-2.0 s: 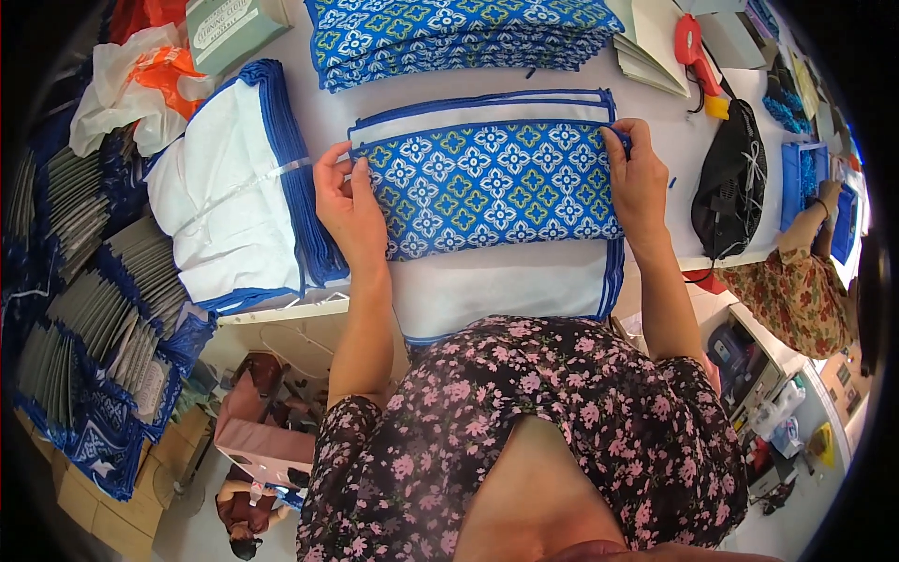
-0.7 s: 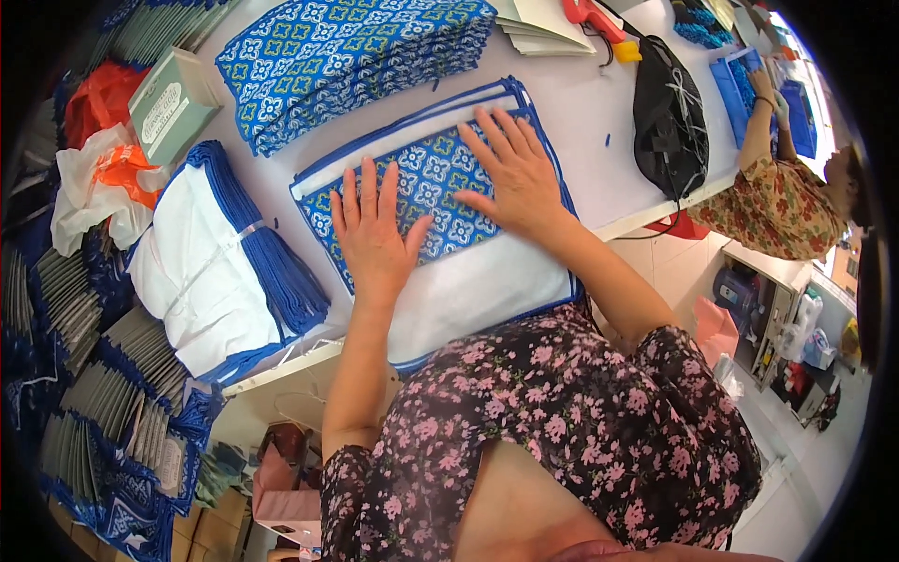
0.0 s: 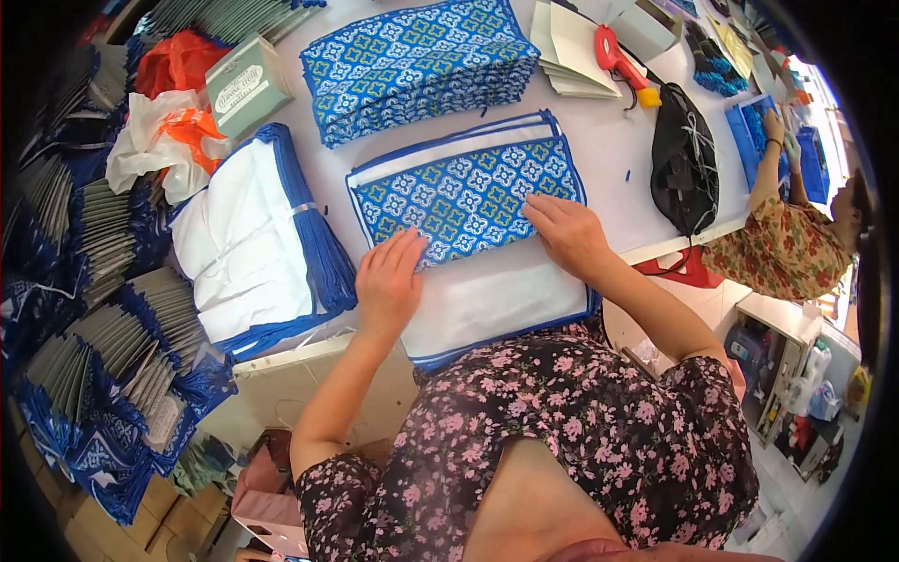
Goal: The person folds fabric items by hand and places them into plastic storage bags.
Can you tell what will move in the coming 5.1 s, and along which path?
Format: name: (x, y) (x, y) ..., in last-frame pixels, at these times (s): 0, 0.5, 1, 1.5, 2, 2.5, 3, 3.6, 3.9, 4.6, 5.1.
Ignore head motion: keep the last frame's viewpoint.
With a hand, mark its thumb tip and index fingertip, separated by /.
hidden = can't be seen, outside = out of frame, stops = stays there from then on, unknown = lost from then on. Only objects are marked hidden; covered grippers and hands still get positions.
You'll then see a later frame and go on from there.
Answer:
blue patterned cloth with white back: (466, 201) outside (444, 75) stops
blue patterned cloth with white back: (492, 295) (492, 295) (492, 295) (460, 202) (445, 162) (472, 211) (486, 239) (482, 229) (500, 242) (468, 239) (468, 211)
left hand: (412, 269)/(420, 243) (279, 35)/(294, 7) (377, 223)/(369, 192) (437, 322)/(441, 308) (396, 267)/(399, 259) (386, 306)/(399, 298) (364, 220)/(361, 206) (374, 221)/(357, 200) (457, 258)/(448, 208) (440, 254)/(422, 206) (399, 256)/(379, 223)
right hand: (540, 235)/(527, 212) outside (560, 220)/(556, 195) (568, 269)/(567, 261) (565, 234)/(551, 218) (604, 261)/(600, 251) (585, 181)/(589, 176) (576, 180)/(582, 172) (572, 191)/(584, 181) (480, 257)/(489, 193) (531, 248)/(527, 198)

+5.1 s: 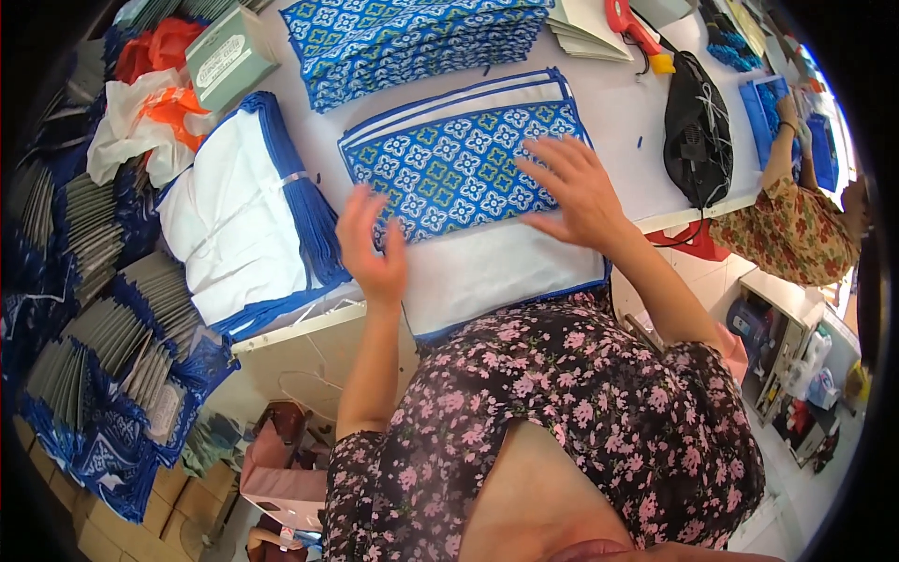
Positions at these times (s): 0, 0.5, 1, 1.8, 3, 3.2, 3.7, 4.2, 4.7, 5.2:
blue patterned cloth with white back: (464, 171) (466, 142) outside hidden (412, 44) (412, 44) (412, 44) (412, 44) (412, 44) hidden
blue patterned cloth with white back: (492, 271) (492, 271) (492, 271) (463, 178) (489, 219) (491, 228) (493, 220) (482, 199) (453, 91) outside
left hand: (395, 220)/(372, 188) (356, 189)/(385, 161) (272, 63)/(305, 22) (430, 296)/(435, 282) (371, 219)/(357, 198) (377, 227)/(358, 208) (462, 236)/(450, 187) (444, 261)/(427, 214) (318, 131)/(347, 92) (285, 62)/(307, 22)
right hand: (531, 208)/(525, 157) (581, 129)/(559, 114) outside (574, 237)/(572, 231) (590, 146)/(594, 139) (591, 155)/(597, 145) (521, 213)/(522, 147) (545, 238)/(533, 184) (597, 58)/(568, 39) outside

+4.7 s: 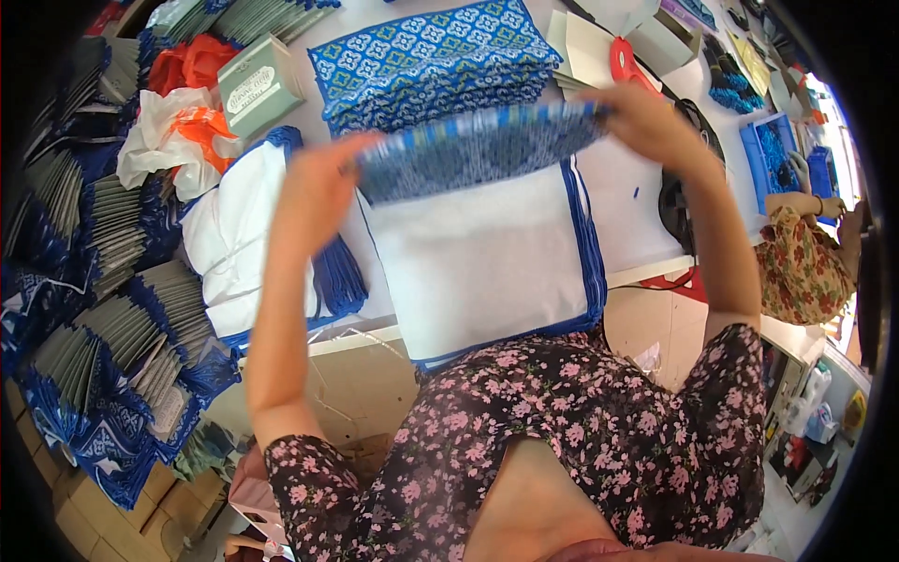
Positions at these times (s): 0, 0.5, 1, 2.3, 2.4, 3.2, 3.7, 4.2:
blue patterned cloth with white back: (478, 148) (432, 40) hidden hidden hidden hidden (453, 79) (453, 79)
blue patterned cloth with white back: (480, 260) (480, 260) (478, 234) (464, 188) (463, 186) (487, 220) (502, 263) (504, 265)
left hand: (352, 170)/(382, 137) (327, 99)/(351, 64) (441, 356)/(443, 340) (413, 296)/(402, 276) (417, 292)/(407, 273) (391, 295)/(396, 289) (388, 249)/(388, 241) (396, 254)/(383, 245)
right hand: (609, 117)/(584, 99) (559, 55)/(525, 30) (579, 319)/(578, 309) (581, 230)/(575, 225) (581, 227)/(575, 220) (616, 253)/(615, 245) (610, 207)/(616, 201) (612, 211)/(617, 203)

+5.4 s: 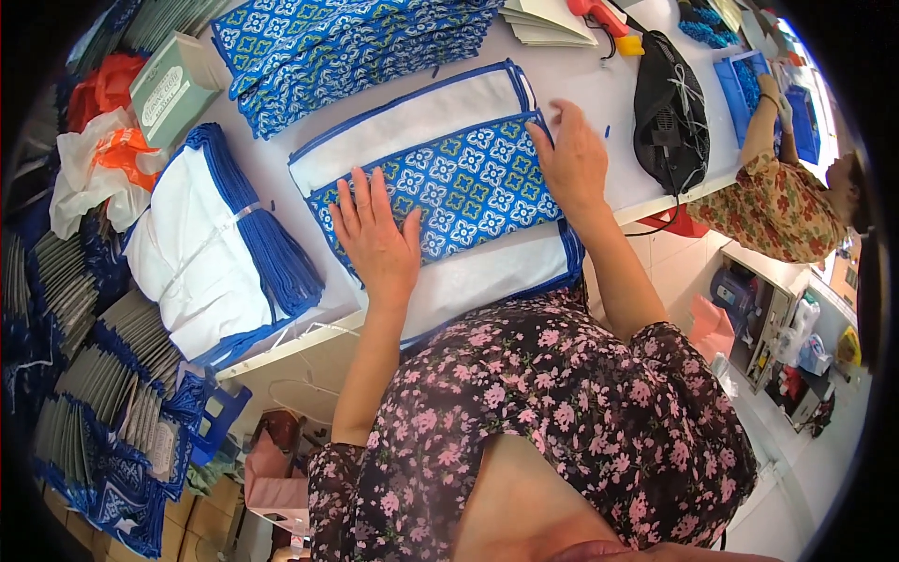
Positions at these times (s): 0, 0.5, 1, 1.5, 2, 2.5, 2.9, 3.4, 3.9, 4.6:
blue patterned cloth with white back: (442, 194) (429, 175) (411, 163) (427, 156) (432, 140) (430, 149) (415, 153) outside (297, 32) (297, 32)
blue patterned cloth with white back: (480, 274) (480, 274) (480, 274) (480, 274) (480, 274) (480, 274) (480, 274) (480, 274) (480, 274) (418, 160)
left hand: (414, 210)/(376, 171) (405, 190)/(370, 154) (349, 242)/(360, 211) (365, 249)/(344, 249) (349, 233)/(355, 239) (421, 220)/(383, 169) (369, 224)/(359, 185) (159, 3)/outside (212, 139)/(207, 87) (393, 279)/(392, 265)
right hand: (525, 133)/(545, 112) (465, 147)/(486, 89) (499, 170)/(475, 155) (529, 152)/(498, 136) (534, 141)/(505, 124) (533, 148)/(498, 128) (530, 138)/(493, 123) outside (500, 44)/(473, 9) (551, 184)/(547, 178)

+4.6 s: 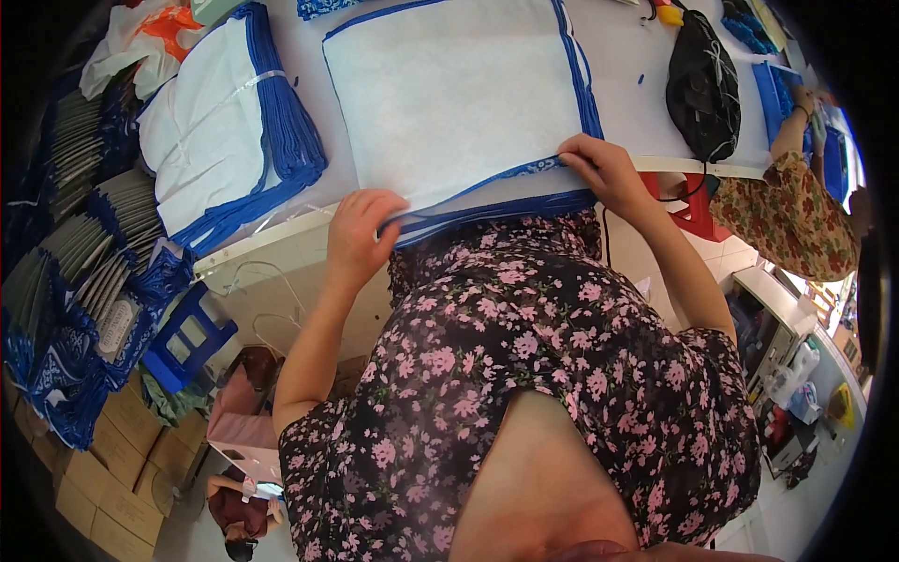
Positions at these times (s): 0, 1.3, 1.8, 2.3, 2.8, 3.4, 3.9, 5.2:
blue patterned cloth with white back: (452, 101) (456, 101) (459, 119) (456, 124) (447, 137) (440, 126) (432, 105) outside
left hand: (396, 220)/(399, 205) (336, 136)/(335, 120) (336, 124)/(326, 112) (359, 134)/(338, 114) (427, 162)/(406, 119) (422, 144)/(393, 105) (387, 187)/(390, 151) outside
right hand: (567, 170)/(564, 163) (592, 107)/(589, 108) (580, 85)/(590, 85) (571, 93)/(583, 91) (548, 99)/(558, 96) (472, 140)/(490, 78) (511, 155)/(493, 122) outside

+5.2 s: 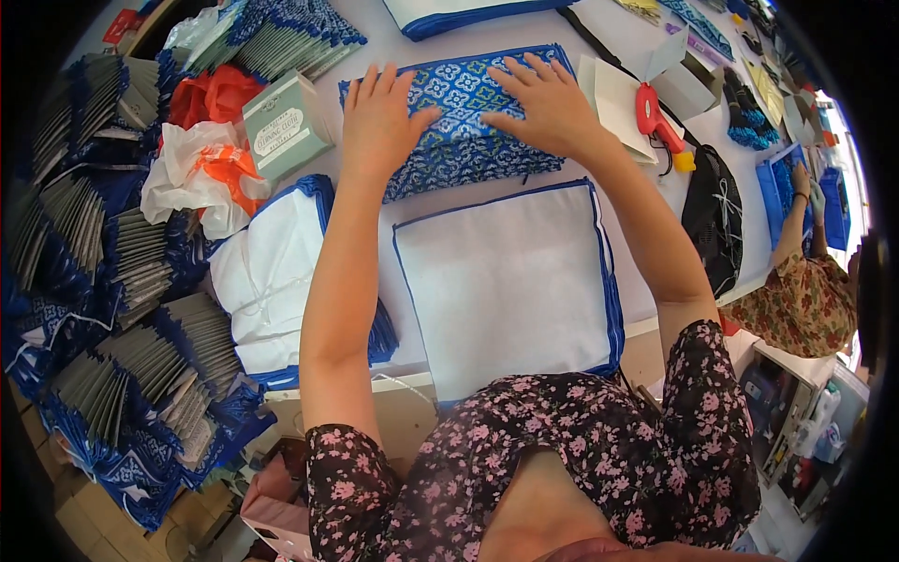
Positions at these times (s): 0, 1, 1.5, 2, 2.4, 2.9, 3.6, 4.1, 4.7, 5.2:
blue patterned cloth with white back: (461, 98) (462, 126) stops
blue patterned cloth with white back: (506, 288) (506, 288) (516, 228) (519, 238) (528, 263) (518, 335) (504, 313) (524, 301) (539, 308) (529, 321)
left hand: (437, 112)/(415, 73) (442, 211)/(430, 185) (473, 344)/(473, 328) (425, 345)/(438, 336) (407, 256)/(405, 243) (397, 327)/(391, 312) (360, 322)/(360, 313) (405, 258)/(399, 252) (437, 284)/(420, 273) (474, 318)/(465, 287)
right hand: (489, 117)/(497, 71) (562, 300)/(560, 277) (619, 291)/(620, 285) (649, 306)/(635, 295) (628, 221)/(628, 218) (637, 365)/(637, 341) (618, 319)/(620, 305) (638, 283)/(646, 285) (656, 285)/(661, 286) (635, 300)/(646, 301)

